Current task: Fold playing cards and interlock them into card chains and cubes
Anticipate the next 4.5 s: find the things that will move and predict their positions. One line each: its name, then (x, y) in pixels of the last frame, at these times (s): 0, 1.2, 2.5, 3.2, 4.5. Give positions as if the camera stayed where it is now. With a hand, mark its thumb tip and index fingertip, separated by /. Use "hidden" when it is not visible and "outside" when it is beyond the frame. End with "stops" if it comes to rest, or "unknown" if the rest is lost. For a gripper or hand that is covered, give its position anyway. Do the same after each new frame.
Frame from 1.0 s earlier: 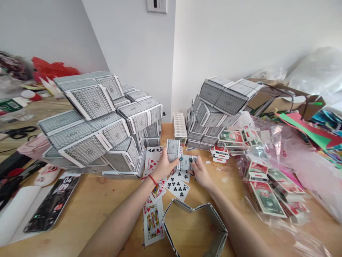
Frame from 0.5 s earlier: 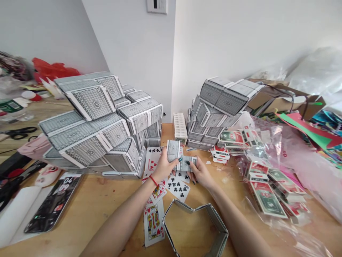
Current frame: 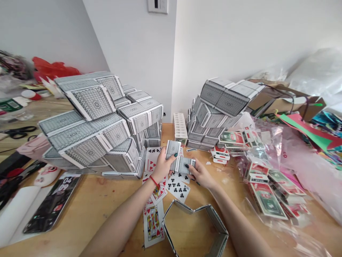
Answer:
interlocked folded card piece: (179, 158) (179, 151) (179, 160) stops
left hand: (176, 155)/(174, 148) (175, 159)/(173, 148) (179, 160)/(180, 156) (179, 159)/(179, 156) (181, 162)/(182, 155)
right hand: (187, 166)/(191, 168) (193, 159)/(191, 159) (193, 160)/(193, 165) (194, 160)/(191, 163) (189, 159)/(191, 159)

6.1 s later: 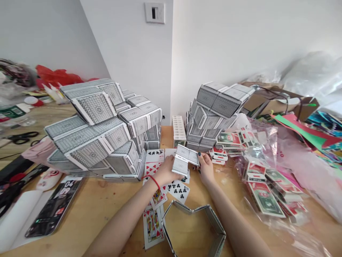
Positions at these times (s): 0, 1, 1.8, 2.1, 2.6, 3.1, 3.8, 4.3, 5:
interlocked folded card piece: (185, 158) (186, 159) (191, 162) (191, 162) (190, 163) (190, 164) (188, 166) (188, 166) (187, 170)
clubs playing card: (186, 178) hidden (171, 160) (169, 159) (170, 160) (170, 163) (168, 165) stops
left hand: (183, 177)/(184, 167) (180, 172)/(179, 163) (173, 156)/(174, 152) (172, 154)/(173, 151) (172, 154)/(173, 152) (174, 156)/(175, 156) (172, 158)/(175, 158) stops
right hand: (198, 154)/(198, 157) (200, 154)/(199, 156) (204, 153)/(202, 154) (203, 153)/(202, 153) (202, 154)/(201, 154) (202, 154)/(200, 154) (200, 155)/(198, 155) (199, 155)/(196, 155) (191, 165)/(188, 163)

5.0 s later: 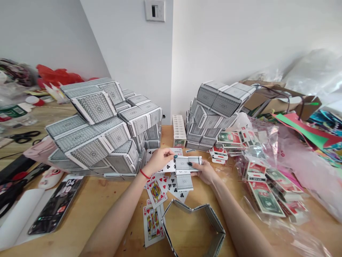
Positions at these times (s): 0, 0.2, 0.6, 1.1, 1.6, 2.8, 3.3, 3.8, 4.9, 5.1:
interlocked folded card piece: (187, 169) (187, 169) (189, 163) (189, 164) (188, 163) (186, 159) stops
clubs playing card: (169, 166) (169, 165) (170, 157) (171, 159) (171, 158) (176, 154) (172, 157) stops
left hand: (175, 156)/(175, 159) (175, 157)/(176, 157) (173, 157)/(176, 150) (173, 158)/(178, 154) (173, 156)/(179, 152) (174, 163)/(184, 168) (174, 159)/(173, 146) (175, 161)/(176, 155) stops
right hand: (191, 164)/(188, 162) (189, 165)/(188, 162) (193, 161)/(191, 158) (193, 162)/(191, 159) (193, 161)/(190, 158) (198, 161)/(193, 151) (195, 161)/(199, 147) (193, 163)/(190, 160) stops

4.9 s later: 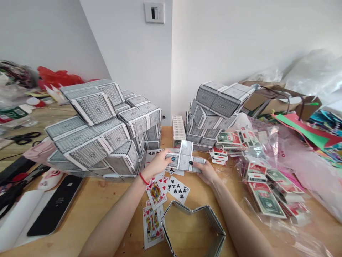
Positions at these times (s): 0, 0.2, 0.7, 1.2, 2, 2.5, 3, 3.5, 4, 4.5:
interlocked folded card piece: (186, 158) (185, 158) (185, 159) (185, 159) (183, 157) (179, 157) (179, 158) (178, 159) (179, 158) (181, 157)
left hand: (173, 159)/(176, 157) (174, 158)/(175, 158) (179, 164)/(175, 158) (179, 164)/(175, 160) (177, 161)/(176, 155) (174, 159)/(173, 155) (173, 160)/(172, 156) (176, 162)/(172, 156) (175, 158)/(174, 155) (170, 152)/(170, 159)
right hand: (192, 164)/(192, 160) (191, 164)/(191, 161) (191, 165)/(192, 162) (190, 166)/(189, 162) (190, 164)/(191, 157) (185, 169)/(186, 155) (183, 171)/(184, 157) stops

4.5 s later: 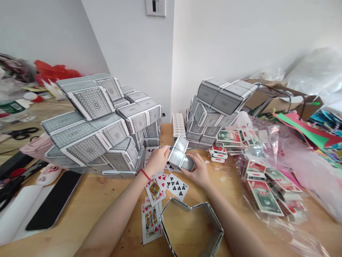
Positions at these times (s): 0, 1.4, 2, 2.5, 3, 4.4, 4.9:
interlocked folded card piece: (180, 155) (179, 157) (185, 155) (181, 161) (182, 166) (176, 171) (175, 172)
left hand: (169, 150)/(169, 156) (169, 151)/(166, 160) (164, 146)/(166, 144) (173, 155)/(178, 146) (176, 158)/(182, 149) (176, 156)/(176, 163) (178, 164)/(179, 163)
right hand: (182, 168)/(185, 156) (180, 171)/(184, 159) (193, 160)/(183, 162) (188, 161)/(181, 160) (184, 162)/(181, 160) (182, 164)/(177, 165) (181, 166)/(177, 167)

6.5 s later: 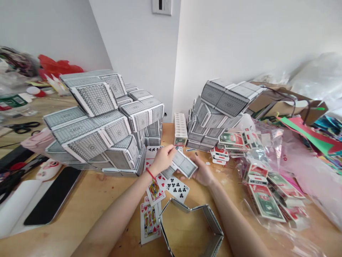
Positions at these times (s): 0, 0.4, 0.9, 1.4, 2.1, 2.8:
interlocked folded card piece: (181, 163) (171, 148) (173, 140) (174, 143) (173, 143) (177, 147)
nine of clubs playing card: (178, 188) (178, 188) (179, 185) (181, 184) (197, 159) (197, 168)
left hand: (175, 149)/(171, 156) (161, 139)/(161, 146) (168, 143)/(165, 140) (172, 150)/(170, 144) (170, 150)/(170, 146) (175, 153)/(174, 147)
right hand: (193, 156)/(184, 161) (173, 192)/(177, 176) (179, 184)/(179, 171) (186, 182)/(185, 179) (197, 160)/(194, 157) (196, 169)/(193, 170)

